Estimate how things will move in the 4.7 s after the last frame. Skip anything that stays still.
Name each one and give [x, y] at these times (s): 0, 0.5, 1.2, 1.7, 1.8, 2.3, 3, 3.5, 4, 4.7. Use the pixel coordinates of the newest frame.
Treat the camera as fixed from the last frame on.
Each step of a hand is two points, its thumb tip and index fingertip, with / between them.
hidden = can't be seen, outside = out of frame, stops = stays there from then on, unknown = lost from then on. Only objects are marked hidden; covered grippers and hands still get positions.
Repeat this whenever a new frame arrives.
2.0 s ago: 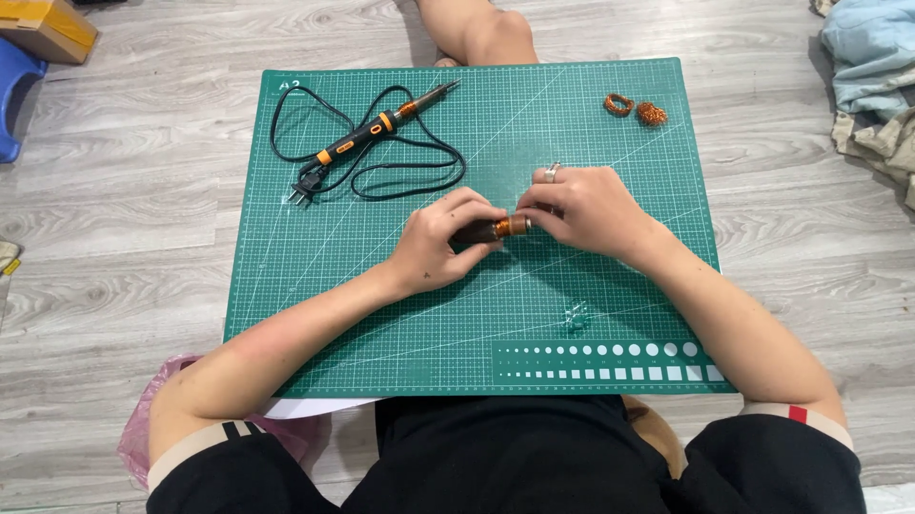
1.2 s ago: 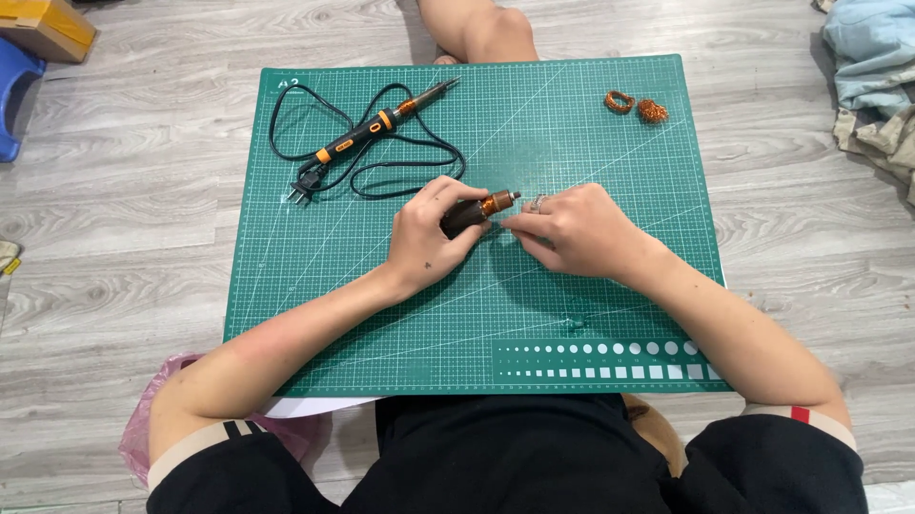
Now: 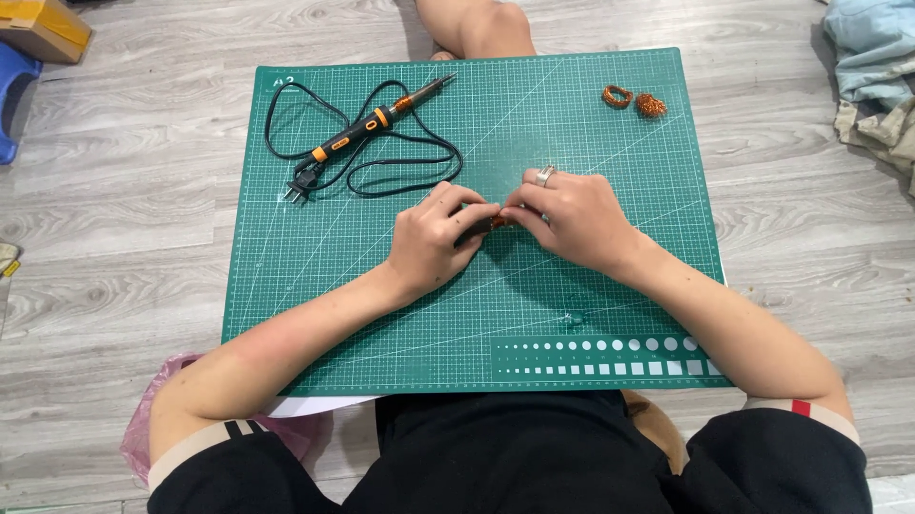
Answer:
brown cylindrical rotor with copper winding: [483, 226] [485, 220] [474, 202] [501, 250] [498, 242] [480, 212] [478, 212] [486, 232] [478, 215] [496, 245]
left hand: [481, 225]/[494, 210] [478, 215]/[497, 211] [486, 214]/[482, 182] [503, 254]/[511, 232] [500, 250]/[505, 220] [486, 223]/[486, 195] [489, 225]/[487, 194] [493, 240]/[495, 214] [483, 221]/[482, 198] [494, 251]/[498, 225]
right hand: [506, 205]/[517, 206] [509, 206]/[513, 213] [522, 215]/[515, 214] [510, 213]/[517, 210] [507, 209]/[518, 205] [503, 225]/[508, 228] [518, 224]/[520, 223] [504, 214]/[517, 212] [513, 229]/[510, 229] [515, 215]/[522, 212]

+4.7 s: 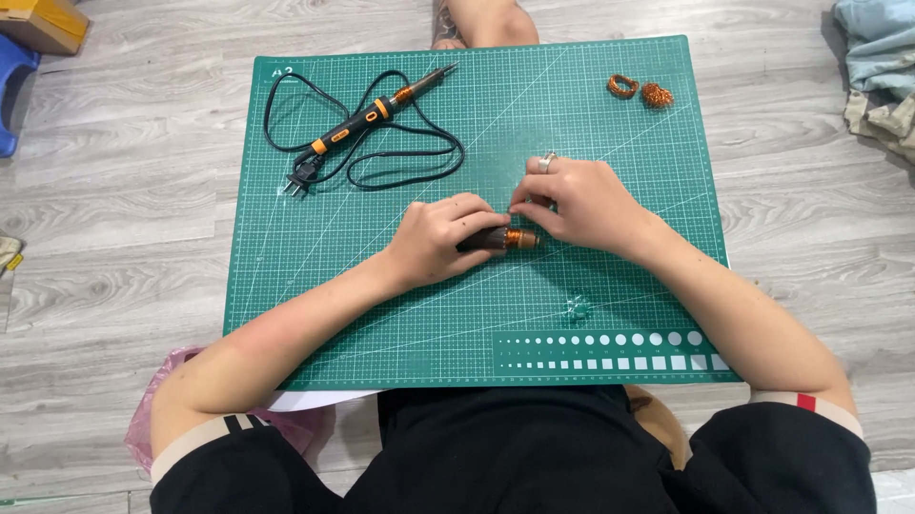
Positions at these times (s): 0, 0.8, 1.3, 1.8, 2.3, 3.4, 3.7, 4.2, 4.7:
brown cylindrical rotor with copper winding: [499, 238] [475, 195] [489, 228] [489, 231] [480, 220] [476, 206] [490, 231] [492, 228] [475, 205]
small bundle of copper wire: hidden [545, 220] [539, 200] [533, 212] [527, 225] [546, 199] [530, 202] [524, 217] [509, 228]
left hand: [497, 244]/[500, 218] [489, 212]/[486, 182] [496, 239]/[498, 212] [493, 231]/[496, 212] [485, 223]/[487, 201] [492, 220]/[491, 190] [497, 238]/[498, 213] [491, 227]/[497, 207] [478, 211]/[483, 188]
right hand: [518, 207]/[526, 204] [512, 213]/[504, 217] [519, 211]/[519, 210] [507, 207]/[524, 215] [507, 221]/[509, 223] [521, 211]/[515, 211] [518, 204]/[523, 205] [510, 207]/[527, 214] [503, 232]/[497, 217]

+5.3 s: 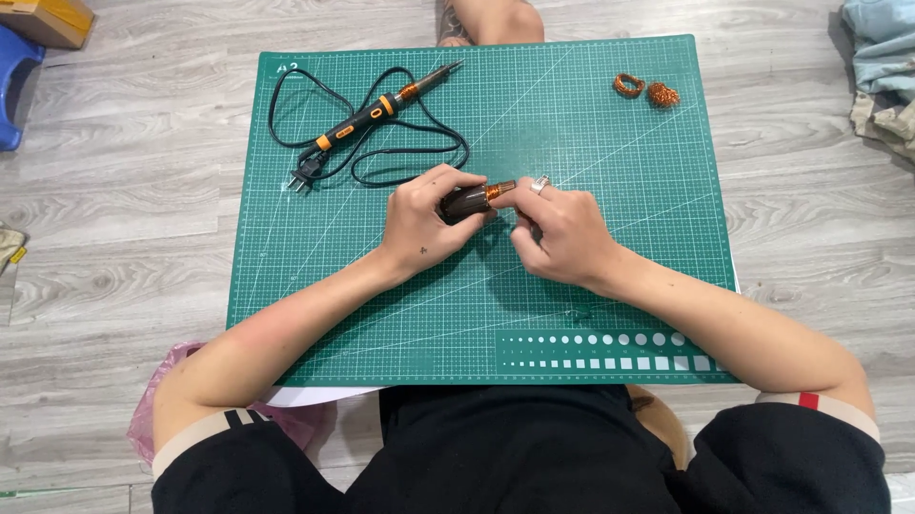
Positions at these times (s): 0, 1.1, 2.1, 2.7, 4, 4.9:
small bundle of copper wire: hidden [544, 207] hidden [475, 239] hidden hidden
right hand: [522, 216]/[494, 206] [519, 198]/[506, 201] [507, 217]/[511, 227] [515, 220]/[513, 231] [516, 205]/[498, 203] [531, 220]/[510, 228]

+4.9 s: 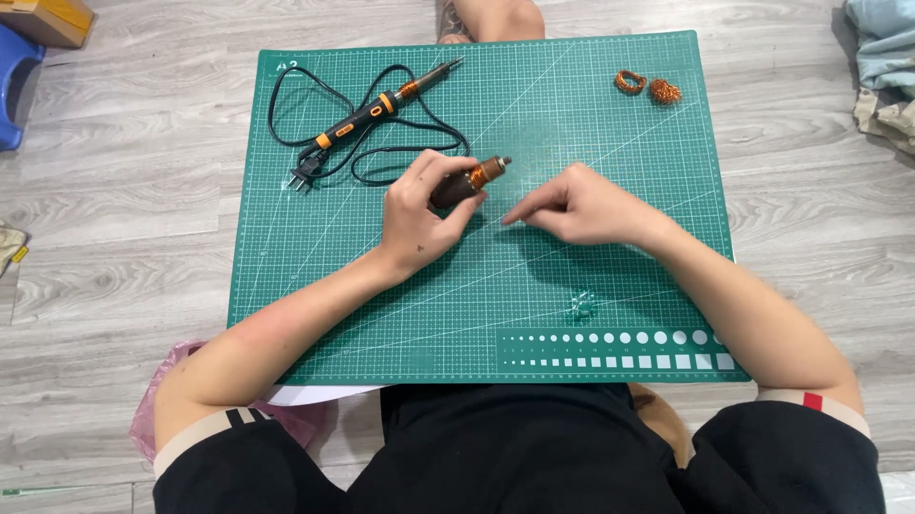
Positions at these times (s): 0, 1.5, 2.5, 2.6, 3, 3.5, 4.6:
brown cylindrical rotor with copper winding: [469, 181] [501, 245] [469, 183] [475, 180] [520, 220] [514, 213] [482, 189]
left hand: [484, 187]/[481, 162] [501, 264]/[507, 195] [479, 200]/[470, 165] [483, 198]/[475, 163] [521, 230]/[529, 202] [538, 213]/[536, 194] [475, 197]/[471, 171]
right hand: [532, 217]/[510, 225] [527, 177]/[518, 183] [523, 185]/[522, 185] [529, 184]/[528, 185] [548, 195]/[554, 192] [557, 184]/[564, 197] [511, 193]/[510, 196]

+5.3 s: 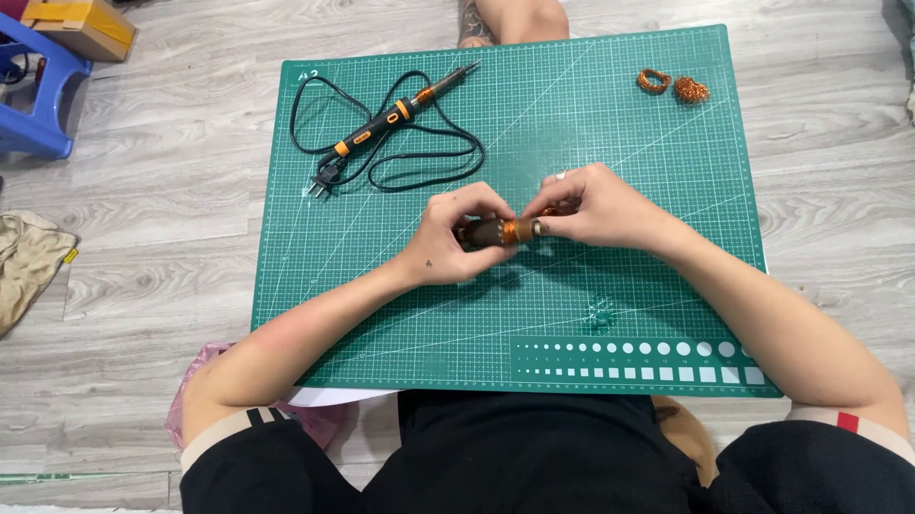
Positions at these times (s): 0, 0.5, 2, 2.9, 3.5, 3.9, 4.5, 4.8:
brown cylindrical rotor with copper winding: [499, 231] [514, 242] [500, 221] [499, 217] [495, 215] [495, 214] [487, 198] [487, 193]
small bundle of copper wire: [550, 218] [546, 214] hidden [562, 248] [568, 233] [568, 214] [569, 222] hidden
left hand: [515, 241]/[510, 215] [518, 249]/[515, 223] [506, 224]/[512, 208] [501, 225]/[508, 202] [505, 222]/[506, 197] [508, 232]/[507, 197] [505, 214]/[496, 181] [510, 211]/[499, 176]
right hand: [529, 228]/[524, 224] [532, 229]/[521, 216] [537, 216]/[531, 218] [542, 246]/[514, 243] [554, 234]/[526, 232] [542, 222]/[528, 221] [532, 233]/[518, 229] [540, 208]/[521, 221]

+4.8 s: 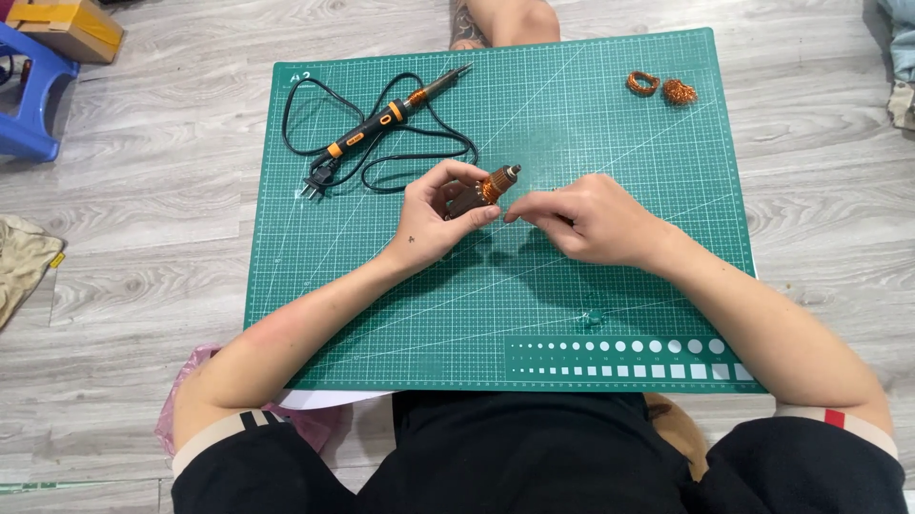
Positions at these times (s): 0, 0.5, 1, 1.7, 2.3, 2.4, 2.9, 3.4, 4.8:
brown cylindrical rotor with copper winding: [480, 191] [496, 227] [507, 242] [489, 211] [486, 200] [489, 202] [501, 230] [506, 241] [500, 220]
small bundle of copper wire: hidden hidden hidden hidden [549, 216] [553, 214] hidden hidden [545, 190]
left hand: [504, 209]/[492, 174] [513, 243]/[512, 210] [514, 253]/[504, 217] [505, 219]/[500, 196] [502, 216]/[490, 183] [503, 219]/[491, 185] [511, 244]/[507, 214] [513, 252]/[509, 211] [505, 224]/[509, 205]
right hand: [534, 206]/[514, 219] [539, 212]/[511, 219] [520, 210]/[520, 212] [512, 222]/[508, 223] [526, 222]/[516, 222] [529, 220]/[519, 221] [526, 209]/[529, 207] [514, 208]/[535, 214] [537, 203]/[533, 189]

